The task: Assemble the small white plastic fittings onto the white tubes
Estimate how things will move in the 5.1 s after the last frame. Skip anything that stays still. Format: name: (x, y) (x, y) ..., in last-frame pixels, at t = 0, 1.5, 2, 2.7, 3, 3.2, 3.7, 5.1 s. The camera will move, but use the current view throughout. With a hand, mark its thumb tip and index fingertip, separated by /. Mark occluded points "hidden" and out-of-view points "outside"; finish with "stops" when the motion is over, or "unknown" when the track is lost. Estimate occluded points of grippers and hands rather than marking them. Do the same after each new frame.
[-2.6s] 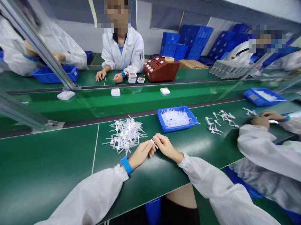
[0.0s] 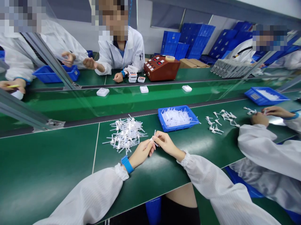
white plastic fitting with tubes: (153, 139) (151, 141) (151, 140) (150, 136) (151, 136) (151, 135) (138, 133) hidden
left hand: (154, 141)/(154, 150) (151, 138)/(151, 146) (152, 138)/(151, 145) (150, 137)/(150, 140) (151, 137)/(149, 141) (150, 137)/(150, 136) (136, 136)/(139, 132) (140, 131)/(141, 124)
right hand: (153, 137)/(157, 141) (153, 140)/(153, 144) (153, 140)/(154, 144) (154, 139)/(150, 136) (154, 136)/(154, 139) (155, 135)/(153, 137) (160, 134)/(156, 131) (204, 119)/(201, 115)

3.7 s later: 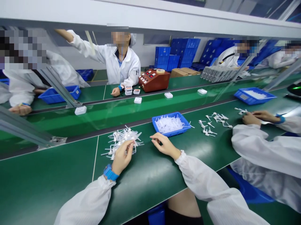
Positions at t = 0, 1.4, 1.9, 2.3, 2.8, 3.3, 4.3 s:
white plastic fitting with tubes: hidden hidden (191, 123) (163, 134) (152, 147) (157, 153) (140, 145)
thin white tube: hidden hidden hidden hidden hidden (159, 122) (145, 142)
left hand: (132, 146)/(134, 142) (136, 141)/(137, 133) (162, 165)/(165, 162) (158, 150)/(159, 141) (151, 141)/(153, 142) (161, 155)/(161, 150) (143, 145)/(143, 143)
right hand: (153, 142)/(150, 139) (192, 124)/(190, 120) (192, 123)/(192, 124) (166, 137)/(165, 138) (163, 137)/(160, 137) (160, 122)/(159, 122) (147, 144)/(147, 145)

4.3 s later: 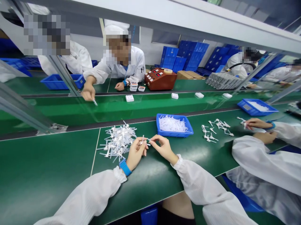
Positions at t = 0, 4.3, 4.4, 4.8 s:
white plastic fitting with tubes: (143, 141) hidden (105, 138) (148, 154)
thin white tube: (148, 139) (141, 141) (142, 141) (149, 137)
right hand: (150, 142)/(150, 142) (143, 140)/(141, 140) (144, 142)/(142, 142) (150, 137)/(148, 136)

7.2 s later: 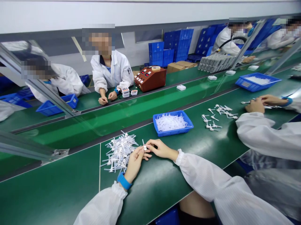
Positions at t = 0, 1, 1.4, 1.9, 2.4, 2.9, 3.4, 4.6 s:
left hand: (145, 149)/(147, 147) (149, 152)/(150, 151) (149, 152)/(151, 153) (141, 148)/(142, 150) stops

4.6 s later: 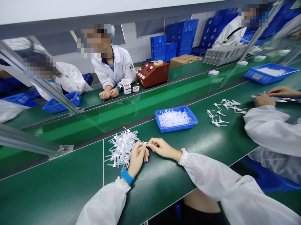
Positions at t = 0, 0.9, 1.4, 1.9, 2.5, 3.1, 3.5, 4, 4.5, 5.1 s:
right hand: (148, 145)/(149, 149) (148, 146)/(149, 150) (149, 145)/(150, 149) (149, 147)/(153, 152) (149, 149)/(152, 154) (149, 148)/(152, 155) (149, 148)/(152, 154) (149, 148)/(152, 154) (149, 148)/(151, 154) (149, 144)/(151, 148)

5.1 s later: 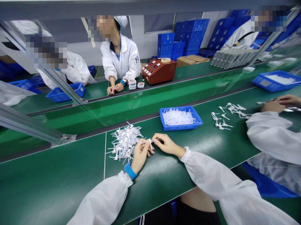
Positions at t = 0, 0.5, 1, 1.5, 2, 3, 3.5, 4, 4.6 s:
left hand: (150, 141)/(149, 144) (150, 141)/(150, 144) (150, 141)/(150, 144) (140, 139)/(148, 141) (150, 141)/(150, 143) stops

